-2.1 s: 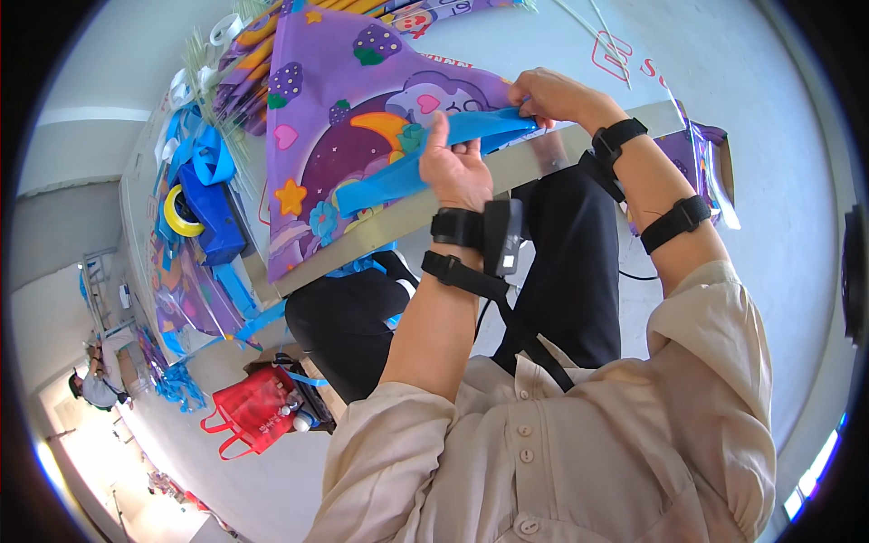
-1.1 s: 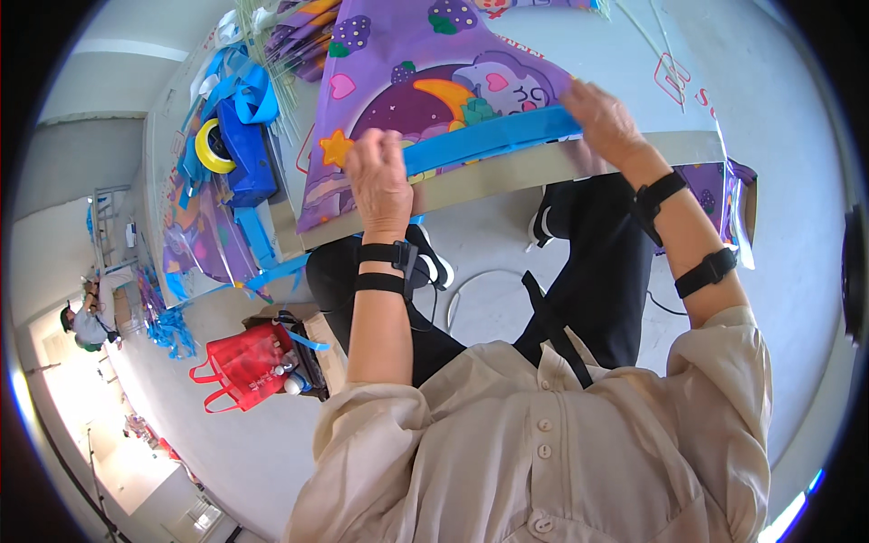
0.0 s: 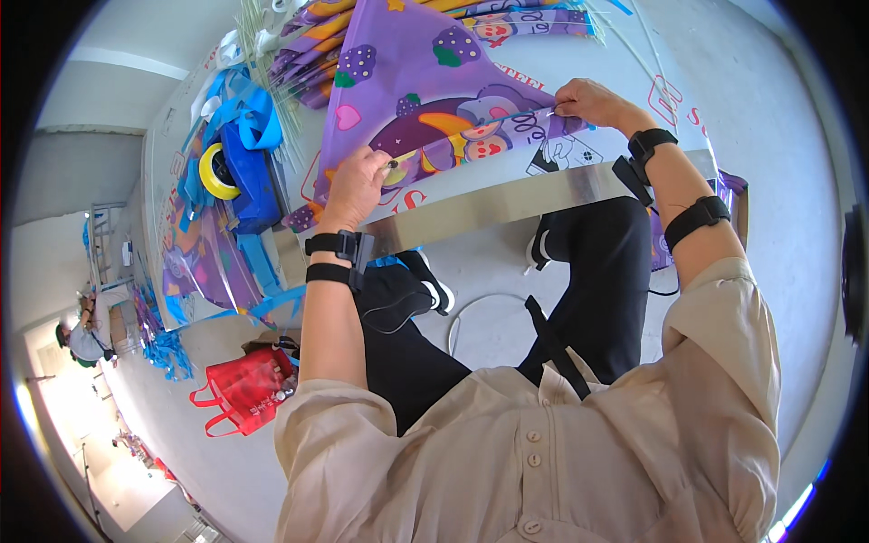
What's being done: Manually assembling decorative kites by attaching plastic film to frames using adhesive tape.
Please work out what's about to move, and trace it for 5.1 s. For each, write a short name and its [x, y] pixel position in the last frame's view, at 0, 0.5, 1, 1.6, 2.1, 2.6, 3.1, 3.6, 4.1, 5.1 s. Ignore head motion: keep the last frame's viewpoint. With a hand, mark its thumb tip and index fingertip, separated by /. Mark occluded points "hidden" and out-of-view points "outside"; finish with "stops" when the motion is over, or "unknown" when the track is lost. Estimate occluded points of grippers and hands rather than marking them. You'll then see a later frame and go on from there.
thin white kite rod: hidden hidden hidden hidden [277, 109] [280, 269] [413, 165] [433, 148] [429, 164] [430, 155]
left hand: [384, 170]/[388, 162] [411, 156]/[406, 147] [422, 145]/[423, 142] [289, 137]/[287, 142] [293, 164]/[291, 160] [311, 417]/[311, 420] [286, 278]/[289, 270] [297, 236]/[298, 233] [300, 229]/[300, 226] [227, 206]/[223, 215]
right hand: [556, 111]/[562, 111] [553, 107]/[563, 110] [523, 131]/[513, 105] [468, 190]/[462, 143] [465, 192]/[462, 145] [465, 186]/[460, 142] [472, 190]/[465, 145] [477, 187]/[476, 128] [478, 181]/[470, 139] [481, 175]/[473, 139]

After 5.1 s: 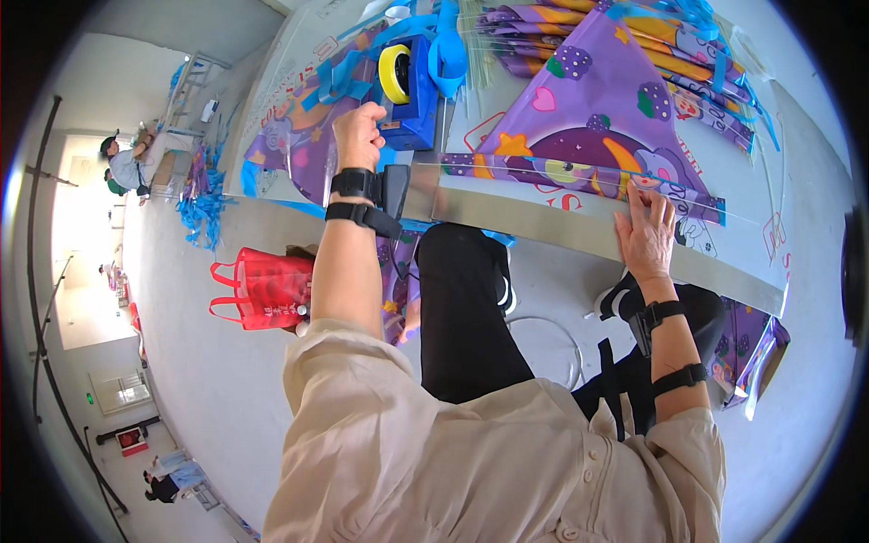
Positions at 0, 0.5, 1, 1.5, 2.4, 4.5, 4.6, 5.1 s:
purple cartoon kite with blue tails: [595, 119] [595, 119] [595, 119] [595, 119] [595, 119] [643, 0] [638, 2] outside
thin white kite rod: [591, 175] [587, 176] [614, 182] [620, 184] [613, 182] hidden hidden hidden
left hand: [380, 108]/[372, 114] [402, 156]/[396, 160] [597, 178]/[593, 177] [596, 181]/[597, 177] [593, 218]/[595, 184] [362, 171]/[352, 170] [353, 171]/[343, 170] [342, 154]/[342, 154]
right hand: [622, 216]/[633, 183] [619, 218]/[633, 183] [613, 216]/[629, 184] [613, 217]/[630, 184] [622, 216]/[634, 184] [677, 27]/[671, 17] [669, 43]/[665, 33] [648, 65]/[646, 49]

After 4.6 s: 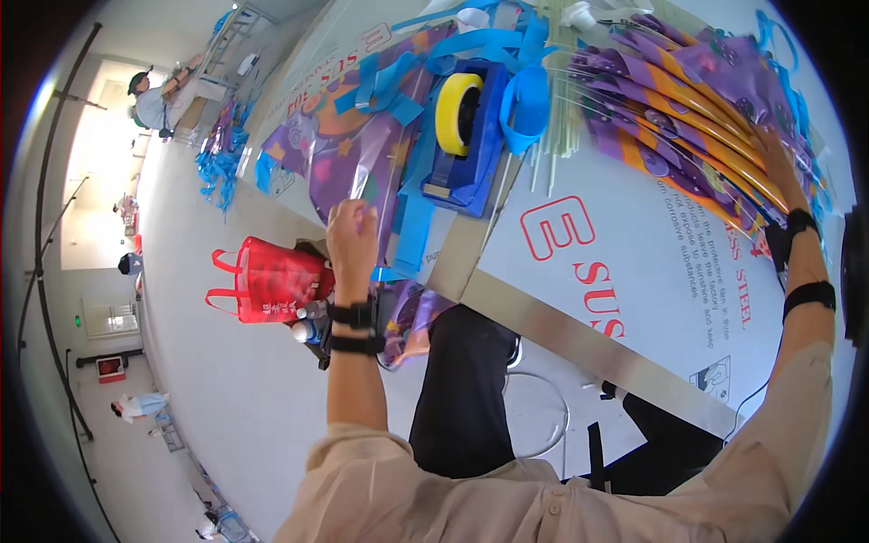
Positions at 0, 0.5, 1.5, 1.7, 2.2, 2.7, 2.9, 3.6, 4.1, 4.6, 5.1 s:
purple cartoon kite with blue tails: [744, 90] [750, 110] [750, 110] [750, 110] [750, 110] hidden hidden hidden hidden hidden hidden
purple rabbit-and-moon kite with blue tails: [346, 152] [338, 155] [293, 283] [244, 309] [267, 280] [207, 354] [171, 392] hidden hidden hidden hidden
left hand: [376, 210]/[364, 206] [367, 178]/[367, 176] [290, 283]/[230, 267] [190, 236]/[171, 217] [223, 251]/[221, 240] [140, 323]/[133, 312] [113, 342]/[107, 334] unknown
right hand: [756, 140]/[754, 126] [737, 176]/[741, 156] [338, 264]/[340, 261] [276, 281]/[275, 264] [324, 198]/[336, 217] unknown

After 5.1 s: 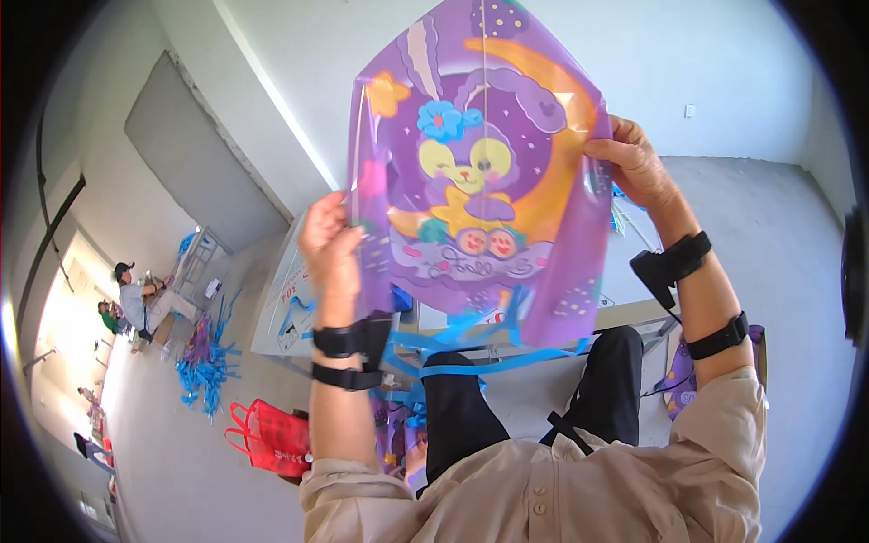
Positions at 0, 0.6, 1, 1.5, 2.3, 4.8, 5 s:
purple rabbit-and-moon kite with blue tails: [472, 176] [486, 212] [481, 250] [496, 240] [545, 258] [582, 209] [608, 204]
left hand: [358, 229]/[345, 192] [285, 228]/[281, 208] [287, 229]/[288, 221] [379, 223]/[369, 227] [545, 265]/[533, 263] [524, 181]/[531, 169] [557, 203]/[560, 187]
right hand: [583, 142]/[574, 132] [615, 164]/[597, 139] [623, 202]/[623, 203] [589, 180]/[595, 181] [537, 193]/[548, 204] unknown

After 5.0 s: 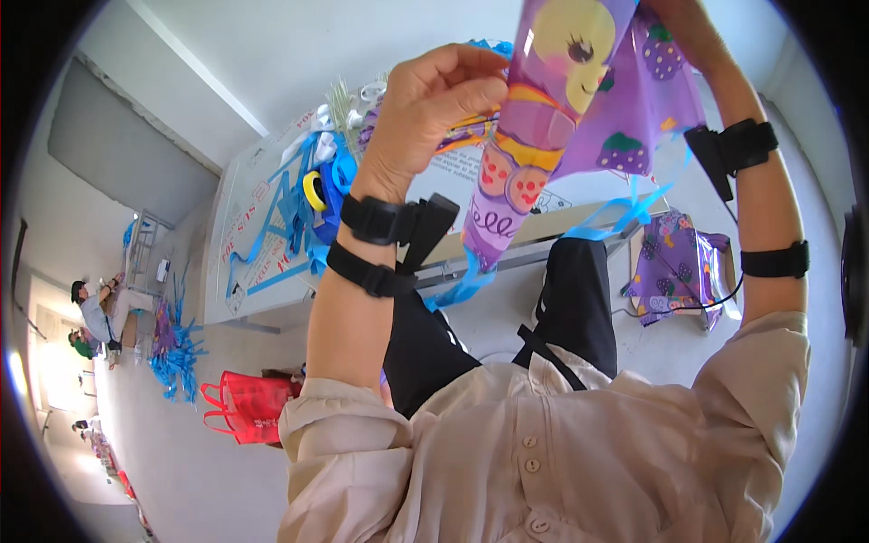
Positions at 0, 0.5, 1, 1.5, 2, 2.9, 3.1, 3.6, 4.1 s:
purple rabbit-and-moon kite with blue tails: [570, 88] [610, 64] [580, 76] [577, 86] [558, 87] [488, 130] [486, 126] [444, 112] [416, 102]
left hand: [501, 84]/[505, 66] [552, 92]/[516, 57] [558, 123]/[529, 80] [515, 108]/[500, 81] [496, 105]/[471, 93] [428, 100]/[424, 92] [411, 82]/[406, 74] [354, 40]/[352, 34] [281, 36]/[280, 26]
right hand: outside outside outside outside [615, 0]/[604, 5] [621, 65]/[617, 57] [616, 72]/[617, 66] [580, 97]/[577, 88] [548, 166]/[522, 127]

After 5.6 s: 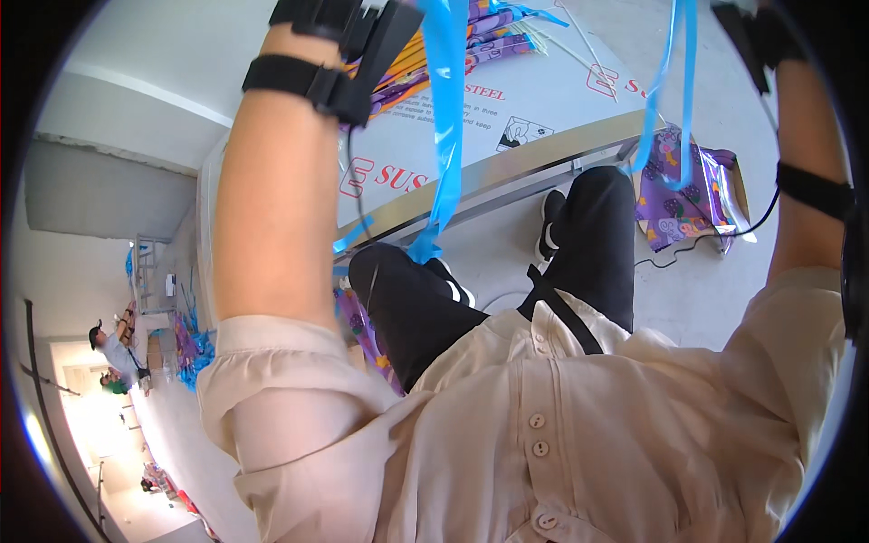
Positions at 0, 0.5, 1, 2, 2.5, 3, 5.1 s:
purple rabbit-and-moon kite with blue tails: hidden [445, 100] [449, 127] [461, 111] [461, 111] [461, 111] [477, 101]
left hand: outside [512, 109]/[521, 97] [491, 165]/[495, 159] [526, 188]/[512, 149] [518, 195]/[502, 152] [553, 115]/[560, 99] [613, 114]/[618, 113]

